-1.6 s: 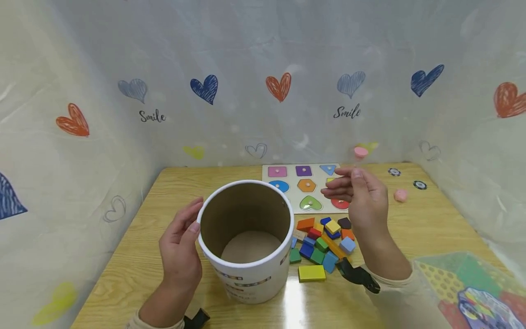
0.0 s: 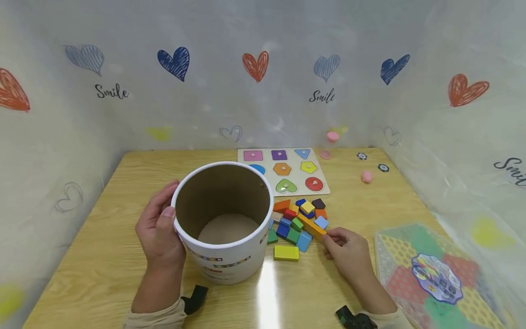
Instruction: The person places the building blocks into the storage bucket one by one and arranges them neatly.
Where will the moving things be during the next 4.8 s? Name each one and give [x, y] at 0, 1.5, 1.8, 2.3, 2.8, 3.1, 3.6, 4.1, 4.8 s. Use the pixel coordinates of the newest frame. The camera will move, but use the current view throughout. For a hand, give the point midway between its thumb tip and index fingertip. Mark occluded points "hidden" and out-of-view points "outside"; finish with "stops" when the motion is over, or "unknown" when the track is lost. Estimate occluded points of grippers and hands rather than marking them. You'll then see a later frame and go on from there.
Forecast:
long orange block: [311, 226] [229, 231] stops
yellow rectangular block: [286, 253] [285, 252] [282, 266] [285, 254] [269, 204] [253, 201] [211, 240] stops
right hand: [321, 236] [290, 256] [289, 261] [292, 259] [283, 214] [267, 210] [298, 223] [300, 244] [298, 249]

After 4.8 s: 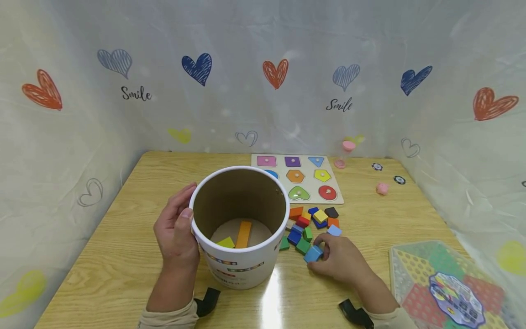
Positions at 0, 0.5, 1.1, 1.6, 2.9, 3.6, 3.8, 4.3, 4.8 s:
sky blue block: [313, 254] [311, 241] [265, 212] [259, 242] hidden hidden hidden hidden hidden
light green cube: [307, 234] [307, 234] hidden hidden [308, 233] [280, 200] [272, 201] hidden hidden
right hand: [310, 257] [309, 243] [265, 216] [288, 213] [306, 235] [284, 204] [273, 204] [304, 210] [301, 247]

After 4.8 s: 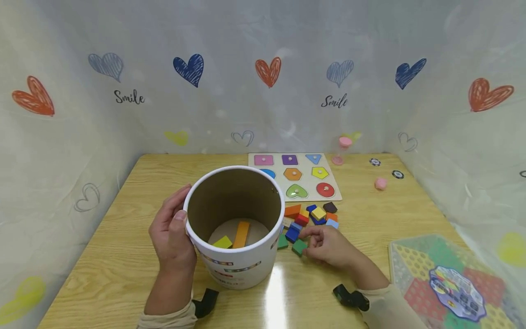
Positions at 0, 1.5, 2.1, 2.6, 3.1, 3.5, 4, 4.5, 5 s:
dark green cube: [299, 247] [280, 197] hidden hidden hidden hidden hidden hidden hidden
pale blue cube: [332, 225] [332, 225] [332, 225] [332, 225] [330, 229] [328, 226] [312, 208] [287, 197] [269, 198]
right hand: [300, 246] [286, 203] [297, 198] [330, 217] [328, 229] [325, 228] [310, 209] [290, 200] [273, 199]

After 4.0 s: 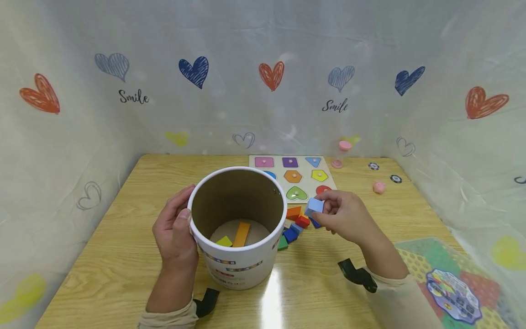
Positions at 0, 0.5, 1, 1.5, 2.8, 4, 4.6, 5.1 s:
pale blue cube: [314, 207] [292, 195] [276, 195] hidden hidden hidden hidden hidden
orange cube: [331, 219] [331, 219] [331, 219] [331, 219] [327, 206] hidden hidden hidden
right hand: [311, 210] [292, 200] [276, 198] [312, 193] [326, 209] [314, 196] [316, 218] [316, 213]

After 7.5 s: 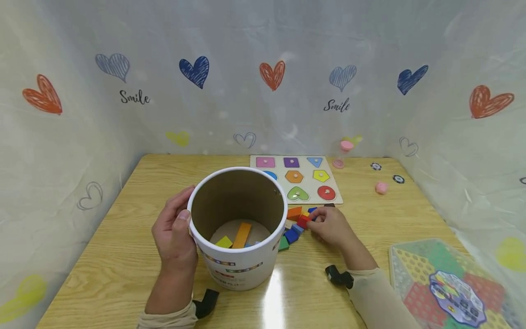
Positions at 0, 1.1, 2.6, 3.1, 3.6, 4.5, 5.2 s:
red cube: [303, 221] [263, 236] stops
dark blue rectangular block: [312, 210] hidden [315, 215] [317, 208] [306, 185] [222, 240] [222, 240]
right hand: [306, 222] [279, 196] [317, 225] [321, 211] [315, 193] [302, 196] [303, 220]

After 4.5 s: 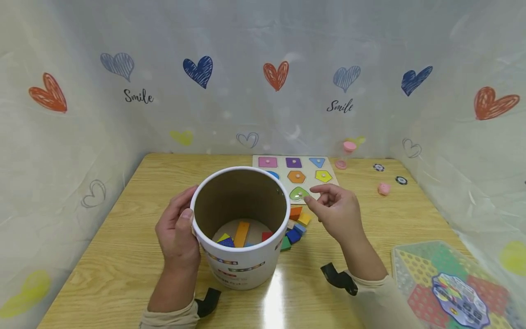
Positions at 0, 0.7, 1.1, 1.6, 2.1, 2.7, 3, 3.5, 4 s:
small golden yellow block: [305, 218] [304, 218] [304, 218] [309, 200] [291, 183] hidden hidden hidden hidden
right hand: [305, 196] [305, 220] [306, 224] [310, 206] [293, 192] [290, 192] [299, 196] [293, 210] [291, 215]

